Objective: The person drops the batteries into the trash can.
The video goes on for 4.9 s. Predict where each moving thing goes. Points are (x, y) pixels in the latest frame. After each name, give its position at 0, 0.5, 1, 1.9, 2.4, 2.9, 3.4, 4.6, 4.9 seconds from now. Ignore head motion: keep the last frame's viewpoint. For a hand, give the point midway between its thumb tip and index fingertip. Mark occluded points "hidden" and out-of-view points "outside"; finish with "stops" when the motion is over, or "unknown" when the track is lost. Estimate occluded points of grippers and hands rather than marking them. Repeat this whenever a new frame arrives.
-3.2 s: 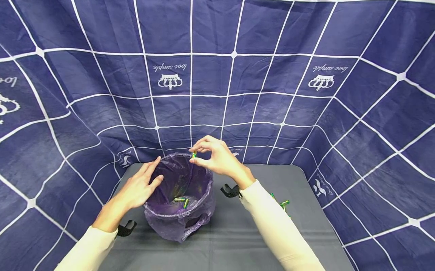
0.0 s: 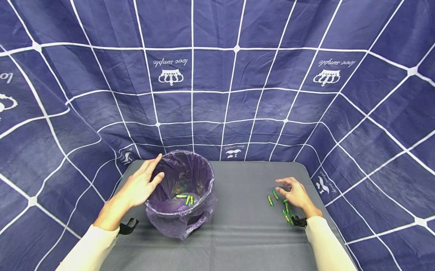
green battery: (286, 201) (290, 200) (289, 200) (287, 198) (288, 195) (285, 190) (274, 183) (236, 162) (224, 157)
right hand: (275, 187) (281, 200) (282, 202) (282, 201) (284, 198) (282, 192) (271, 185) (231, 165) (217, 160)

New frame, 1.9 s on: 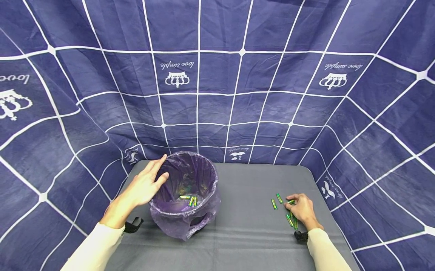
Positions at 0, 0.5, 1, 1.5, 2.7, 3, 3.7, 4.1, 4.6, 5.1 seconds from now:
green battery: (291, 202) (292, 199) (289, 194) (278, 186) (240, 164) (228, 159) (195, 154) (190, 151) (181, 198) (181, 198)
right hand: (286, 205) (288, 202) (286, 196) (275, 188) (235, 166) (221, 161) (188, 156) (182, 156) (186, 159) (200, 161)

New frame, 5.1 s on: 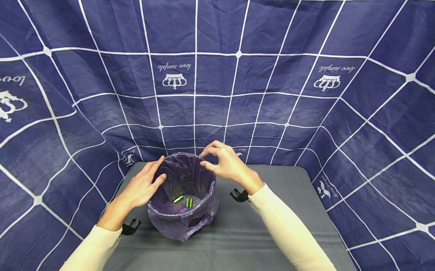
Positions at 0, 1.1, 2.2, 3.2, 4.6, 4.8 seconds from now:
right hand: (198, 162) (228, 170) (260, 189) (267, 209) (264, 208) (262, 205)

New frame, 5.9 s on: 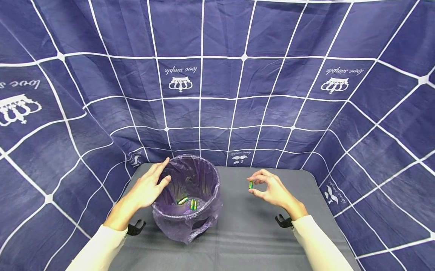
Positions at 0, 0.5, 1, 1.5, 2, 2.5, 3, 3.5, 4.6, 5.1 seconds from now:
green battery: (251, 184) (235, 172) (214, 164) (196, 157) (184, 157) (191, 203) stops
right hand: (247, 188) (231, 176) (208, 167) (188, 160) (176, 159) (183, 166) (191, 165) (206, 163) (241, 173) (257, 178)

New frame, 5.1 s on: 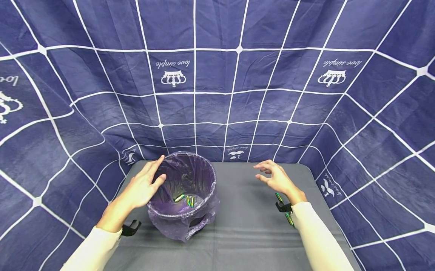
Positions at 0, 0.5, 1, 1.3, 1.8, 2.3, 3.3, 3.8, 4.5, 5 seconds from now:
green battery: (279, 197) (279, 197) (279, 197) (279, 197) (271, 196) (268, 198) (261, 199) (257, 194) (247, 179) (238, 167)
right hand: (254, 174) (266, 184) (271, 196) (271, 200) (268, 202) (264, 203) (257, 204) (253, 198) (243, 182) (233, 170)

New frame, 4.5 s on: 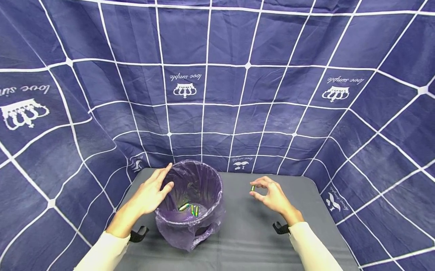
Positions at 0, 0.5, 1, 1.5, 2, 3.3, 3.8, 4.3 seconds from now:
green battery: (253, 188) (244, 175) (228, 166) (209, 158) (198, 157) (205, 207) stops
right hand: (249, 191) (239, 178) (222, 168) (201, 161) (190, 161) (217, 171) (232, 183) (253, 193)

